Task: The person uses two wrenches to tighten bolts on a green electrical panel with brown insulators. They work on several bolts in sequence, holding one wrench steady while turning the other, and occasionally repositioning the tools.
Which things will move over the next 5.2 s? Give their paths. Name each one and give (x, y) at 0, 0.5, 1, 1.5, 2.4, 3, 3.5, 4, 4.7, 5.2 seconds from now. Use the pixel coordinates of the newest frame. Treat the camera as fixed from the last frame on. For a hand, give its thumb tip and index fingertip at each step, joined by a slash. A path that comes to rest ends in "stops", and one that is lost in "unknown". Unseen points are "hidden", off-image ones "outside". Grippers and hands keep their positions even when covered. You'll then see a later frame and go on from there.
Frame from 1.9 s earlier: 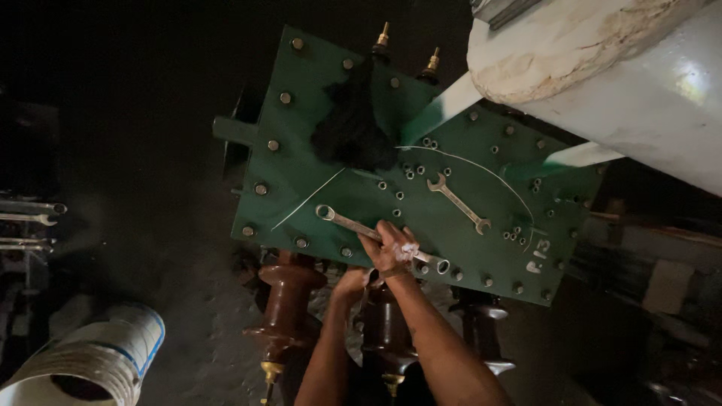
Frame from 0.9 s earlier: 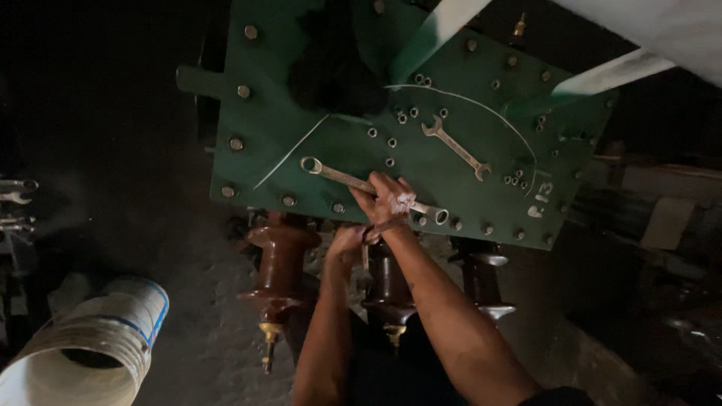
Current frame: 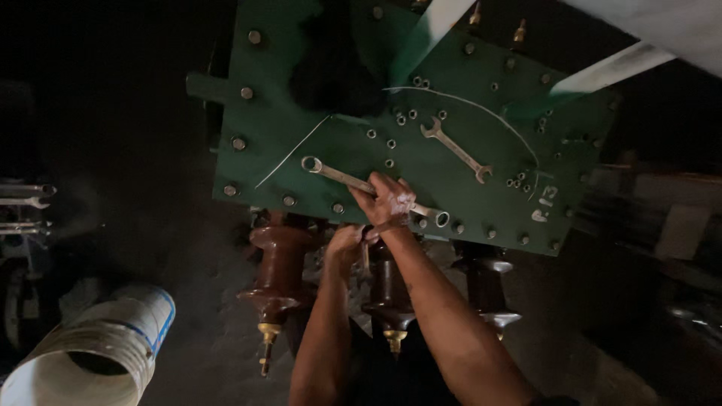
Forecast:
long double ring wrench: (377, 191) (372, 181) (519, 253) (504, 259) (493, 208) (574, 210) (572, 186) (509, 171) (462, 186) (476, 152)
open-ended wrench: (365, 254) (348, 232) (344, 183) (347, 237) (432, 346) (420, 217) hidden hidden hidden hidden
left hand: (375, 208)/(380, 211) (359, 221)/(357, 217) (376, 146)/(367, 132) (370, 185)/(358, 189) (407, 323)/(423, 297) (418, 210)/(416, 200) (403, 172)/(395, 162) (395, 176)/(394, 166) (402, 162)/(394, 166) (404, 171)/(401, 175)
right hand: (350, 184)/(374, 191) (341, 172)/(368, 182) (502, 244)/(509, 265) (487, 264)/(502, 273) (475, 225)/(496, 227) (562, 212)/(583, 221) (558, 189)/(575, 199) (500, 172)/(515, 184) (454, 187)/(467, 189) (448, 172)/(481, 165)

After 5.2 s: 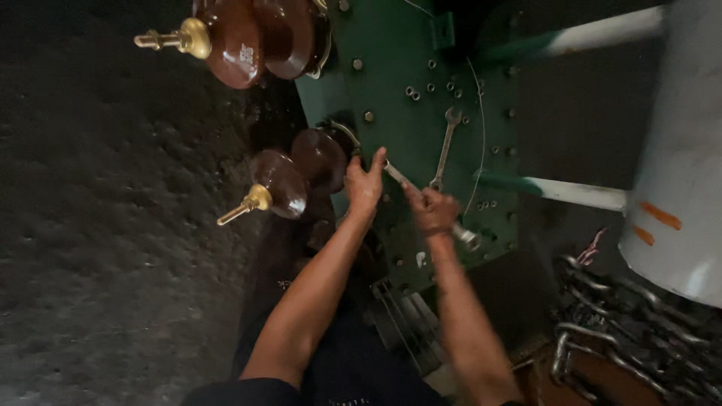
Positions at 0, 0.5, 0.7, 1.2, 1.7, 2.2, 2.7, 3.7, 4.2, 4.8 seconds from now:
long double ring wrench: (425, 200) (406, 208) (443, 191) (441, 193) (450, 192) (425, 212) (422, 199) stops
open-ended wrench: hidden hidden hidden hidden hidden hidden (351, 208) (379, 197) (418, 180) (428, 138)
left hand: (383, 151)/(369, 157) (382, 150)/(363, 159) (380, 151)/(372, 159) (383, 148)/(372, 157) (385, 155)/(371, 153) (375, 179)/(369, 167) (366, 200)/(361, 197) (383, 155)/(367, 145) (393, 155)/(374, 150) (387, 148)/(373, 145)
right hand: (402, 187)/(419, 210) (400, 190)/(410, 218) (416, 181)/(435, 203) (417, 181)/(434, 199) (431, 182)/(443, 198) (419, 205)/(427, 209) (415, 212)/(432, 218) (373, 213)/(371, 223) (453, 172)/(442, 184) (472, 90)/(467, 94)

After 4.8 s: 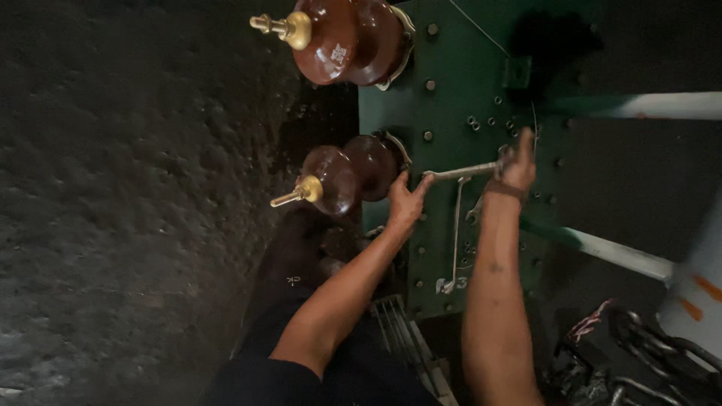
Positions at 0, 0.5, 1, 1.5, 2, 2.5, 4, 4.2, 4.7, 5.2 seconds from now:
open-ended wrench: (469, 171) (407, 209) (474, 212) (447, 221) (445, 222) (471, 205) (409, 178) (419, 223) (436, 132) (460, 238)
left hand: (430, 171)/(414, 166) (406, 182)/(411, 173) (408, 174)/(417, 170) (404, 179)/(413, 174) (411, 175)/(423, 178) (413, 182)/(424, 176) (416, 180)/(426, 178) (413, 189)/(419, 177) (415, 175)/(427, 177) (415, 184)/(429, 183)
right hand: (524, 136)/(516, 138) (378, 220)/(389, 215) (485, 224)/(464, 222) (472, 237)/(450, 231) (468, 239)/(449, 235) (481, 200)/(487, 209) (397, 171)/(408, 179) (411, 215)/(412, 221) (440, 132)/(447, 153) (455, 225)/(450, 246)

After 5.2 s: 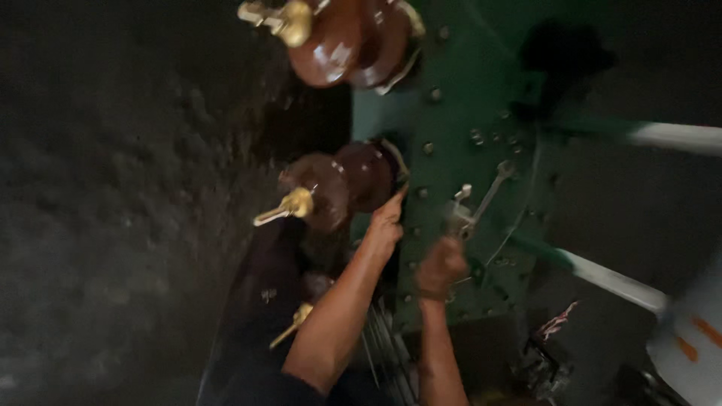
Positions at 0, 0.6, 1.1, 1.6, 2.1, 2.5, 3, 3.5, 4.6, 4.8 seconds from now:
open-ended wrench: (451, 248) (416, 208) (420, 199) (422, 192) (425, 188) stops
left hand: (407, 188)/(421, 188) (398, 186)/(407, 177) (392, 177)/(402, 172) (403, 171)/(409, 166) (408, 169)/(405, 154) (410, 171)/(408, 158) (403, 170)/(407, 156) (399, 163)/(413, 157) (397, 189)/(407, 166) (395, 188)/(403, 165)
right hand: (447, 235)/(440, 255) (416, 190)/(420, 201) (415, 187)/(420, 197) (418, 179)/(421, 193) (420, 175)/(424, 190) (423, 176)/(428, 190) (422, 174)/(427, 185) stops

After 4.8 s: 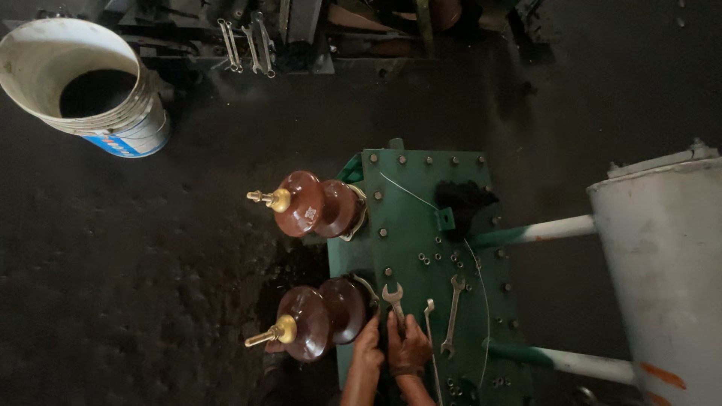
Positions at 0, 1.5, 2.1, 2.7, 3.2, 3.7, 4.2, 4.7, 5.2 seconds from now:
long double ring wrench: (434, 358) (434, 358) (434, 358) (434, 358) (434, 358) (439, 395) outside outside outside
open-ended wrench: (403, 326) (403, 324) (402, 324) outside (378, 387) (341, 372) (354, 367) hidden hidden
left hand: (377, 335)/(381, 312) (378, 339)/(382, 312) (369, 334)/(368, 334) (422, 322)/(426, 310) (372, 403)/(385, 386) (351, 370)/(354, 356) (372, 366)/(371, 352) (386, 343)/(376, 341) (399, 347)/(384, 341)
right hand: (392, 314)/(402, 327) (392, 313)/(401, 328) (391, 314)/(402, 324) outside (432, 394)/(446, 387) (433, 405)/outside outside outside outside

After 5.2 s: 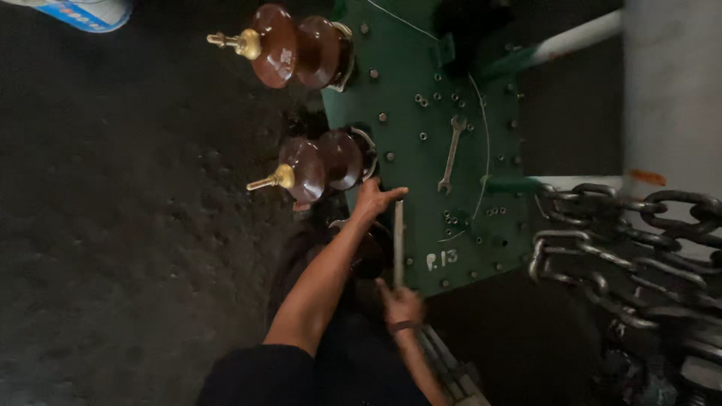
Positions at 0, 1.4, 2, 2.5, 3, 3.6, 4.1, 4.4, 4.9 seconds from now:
long double ring wrench: (398, 255) (413, 229) (416, 222) (411, 225) (400, 162) (397, 154) stops
left hand: (406, 192)/(392, 188) (406, 186)/(396, 182) (400, 187)/(391, 187) (384, 193)/(381, 183) (391, 196)/(393, 193) (395, 202)/(396, 207) (394, 188)/(395, 190) (367, 217)/(366, 194) (374, 201)/(390, 188)
right hand: (384, 286)/(400, 304) (421, 216)/(432, 226) (416, 210)/(427, 222) (402, 206)/(413, 220) (392, 156)/(400, 174) (390, 149)/(398, 163) (391, 142)/(400, 160) (389, 142)/(402, 162) (389, 149)/(402, 168)

